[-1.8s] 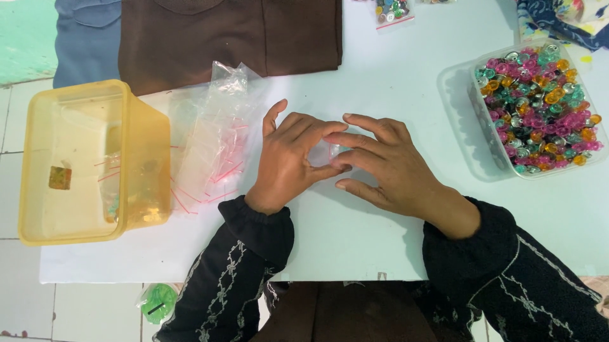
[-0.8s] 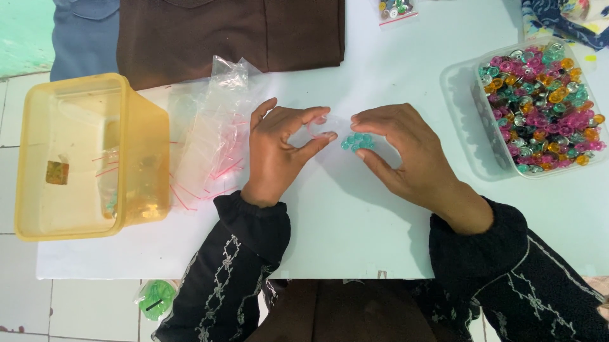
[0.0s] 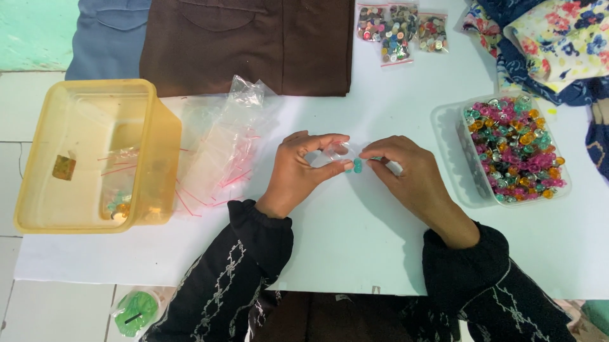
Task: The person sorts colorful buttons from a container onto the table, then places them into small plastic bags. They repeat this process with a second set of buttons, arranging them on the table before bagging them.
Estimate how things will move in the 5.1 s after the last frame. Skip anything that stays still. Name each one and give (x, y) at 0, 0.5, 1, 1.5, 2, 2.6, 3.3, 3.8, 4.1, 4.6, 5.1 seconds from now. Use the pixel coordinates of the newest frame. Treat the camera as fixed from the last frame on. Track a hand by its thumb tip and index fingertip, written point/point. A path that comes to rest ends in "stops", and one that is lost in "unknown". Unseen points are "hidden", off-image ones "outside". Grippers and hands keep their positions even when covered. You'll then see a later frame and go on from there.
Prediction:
small clear zip bag with red seal: (333, 153) (330, 158) (323, 151) (322, 150) (327, 154) (322, 157) (333, 160) (330, 153) (337, 146) (352, 145) (349, 159)
bunch of teal buttons: (357, 164) (354, 166) (350, 169) hidden hidden hidden (328, 180) (338, 175) (343, 167) (352, 163) (348, 172)
left hand: (350, 166)/(348, 138) (354, 171)/(347, 143) (349, 162)/(340, 133) (346, 162)/(340, 134) (350, 166)/(346, 137) (350, 168)/(343, 138) (342, 150)/(349, 126) (324, 129)/(345, 133) (340, 145)/(337, 139) (350, 155)/(345, 147) (347, 152)/(346, 144)
right hand: (368, 161)/(363, 157) (350, 151)/(340, 148) (371, 144)/(360, 137) (363, 180)/(354, 176) (356, 148)/(345, 150) (349, 149)/(329, 152) (363, 141)/(356, 120) (347, 166)/(346, 164) (354, 159)/(353, 156) (360, 150)/(358, 147) (360, 153)/(357, 151)

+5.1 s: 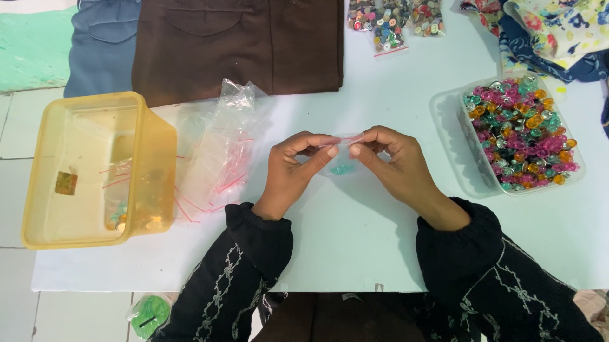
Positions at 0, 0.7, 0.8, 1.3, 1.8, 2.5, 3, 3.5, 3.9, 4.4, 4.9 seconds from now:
small clear zip bag with red seal: (343, 156) (342, 161) (342, 161) (342, 163) (342, 164) (344, 156) (343, 151) (328, 142) (318, 145) (336, 164) (338, 156)
bunch of teal buttons: (343, 169) (342, 168) (342, 168) (341, 170) (342, 170) (343, 165) (342, 161) (327, 122) (319, 143) (335, 172) (335, 165)
left hand: (340, 149)/(338, 141) (344, 155)/(341, 148) (343, 155)/(342, 149) (344, 156)/(342, 151) (344, 156)/(343, 151) (335, 145)/(335, 147) (333, 145)/(325, 138) (320, 125)/(338, 121) (315, 126)/(325, 114) (310, 135)/(329, 123) (331, 144)/(331, 140)
right hand: (353, 149)/(350, 147) (348, 156)/(347, 150) (347, 155)/(346, 152) (348, 156)/(347, 154) (348, 155)/(347, 156) (358, 145)/(357, 152) (361, 139)/(359, 143) (336, 168)/(334, 163) (337, 165)/(334, 163) (353, 149)/(347, 147) (356, 144)/(356, 143)

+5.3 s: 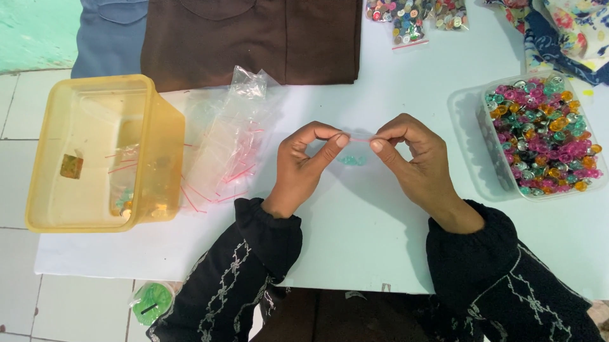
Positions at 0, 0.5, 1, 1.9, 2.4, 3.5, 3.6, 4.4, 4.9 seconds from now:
small clear zip bag with red seal: (355, 152) (381, 123) (346, 150) (346, 136) (347, 133) (356, 139) (359, 136) (361, 127) (362, 128)
bunch of teal buttons: (352, 160) (355, 149) (357, 139) (355, 137) (346, 137) (357, 143) stops
left hand: (346, 137)/(346, 137) (316, 120)/(360, 133) (342, 133)/(360, 124) (363, 154)/(353, 131) (355, 145)/(346, 124) (354, 140)/(355, 133) (361, 151)/(356, 132) (362, 162)/(354, 134) (359, 166)/(350, 133)
right hand: (374, 141)/(373, 142) (384, 131)/(383, 132) (374, 132)/(374, 119) (363, 144)/(370, 151) (363, 146)/(366, 150) (359, 153)/(365, 159) stops

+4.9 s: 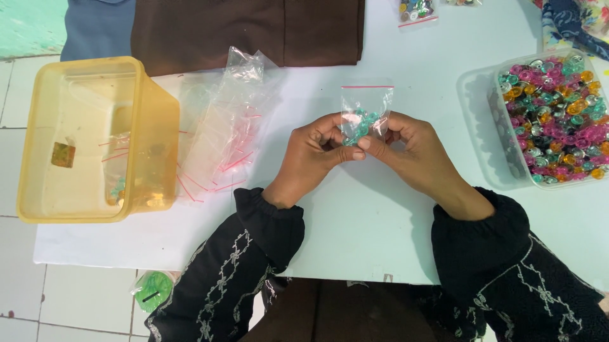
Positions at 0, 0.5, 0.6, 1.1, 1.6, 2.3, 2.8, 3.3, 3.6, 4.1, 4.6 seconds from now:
small clear zip bag with red seal: (365, 115) (377, 113) (374, 113) (368, 107) (369, 108) (379, 103) (347, 117) (349, 121) (346, 123) (362, 112) (360, 118)
bunch of teal buttons: (362, 125) (366, 126) (368, 126) (360, 122) (363, 120) (376, 108) (355, 122) (352, 129) (350, 134) (356, 125) (360, 126)
left hand: (362, 154)/(353, 120) (367, 142)/(361, 118) (365, 142)/(358, 120) (363, 145)/(351, 108) (361, 140)/(352, 112) (352, 127)/(348, 112) (348, 127)/(357, 123) (367, 148)/(357, 122) (370, 154)/(357, 120) (362, 137)/(357, 118) (347, 119)/(352, 118)
right hand: (361, 140)/(369, 148) (361, 140)/(369, 147) (362, 139)/(369, 148) (363, 137)/(366, 140) (364, 135)/(364, 138) (378, 119)/(381, 126) (380, 121)/(386, 105) (367, 134)/(371, 140) (364, 137)/(367, 142) (369, 131)/(376, 133) (363, 138)/(373, 140)

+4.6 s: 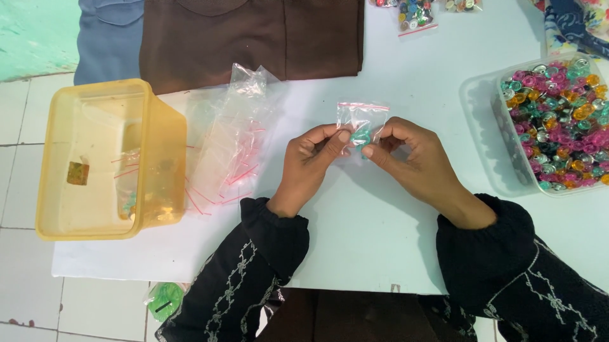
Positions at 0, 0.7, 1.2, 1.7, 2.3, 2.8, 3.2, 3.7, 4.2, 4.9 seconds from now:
small clear zip bag with red seal: (361, 129) (354, 118) (346, 114) (349, 117) (354, 132) (368, 134) (363, 146) (360, 150) (382, 116) (353, 140)
bunch of teal buttons: (361, 137) (356, 133) (351, 130) (349, 133) (354, 147) (358, 144) (358, 162) (356, 163) (377, 121) (358, 131)
left hand: (348, 131)/(353, 129) (364, 147)/(356, 128) (362, 151)/(353, 125) (359, 147)/(351, 121) (361, 164)/(351, 138) (365, 154)/(360, 135) (350, 131)/(354, 130) (351, 133)/(351, 134) (332, 124)/(354, 142) (350, 129)/(365, 127)
right hand: (364, 149)/(374, 151) (364, 153)/(369, 149) (364, 149)/(370, 150) (364, 153)/(368, 152) (362, 151)/(370, 151) (372, 138)/(373, 144) (370, 141)/(371, 139) (378, 135)/(376, 139) (408, 110)/(405, 113) (385, 131)/(390, 106)

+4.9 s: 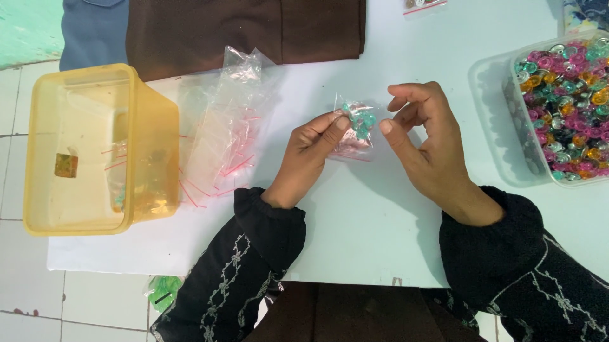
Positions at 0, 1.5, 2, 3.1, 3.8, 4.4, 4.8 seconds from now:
small clear zip bag with red seal: (353, 129) (356, 134) (366, 139) (362, 128) (363, 136) (361, 136) (365, 100)
bunch of teal buttons: (359, 120) (356, 133) (365, 132) (362, 128) (361, 147) (362, 149) (364, 95)
left hand: (350, 118)/(366, 115) (361, 132)/(353, 111) (321, 112)/(351, 98) (349, 127)/(331, 83) (343, 123)/(348, 133) (342, 123)/(351, 129) (323, 114)/(371, 118)
right hand: (388, 119)/(393, 92) (361, 147)/(372, 135) (393, 130)/(382, 129) (378, 125)/(382, 133) (383, 123)/(373, 129) (389, 115)/(382, 131) (396, 112)/(385, 112)

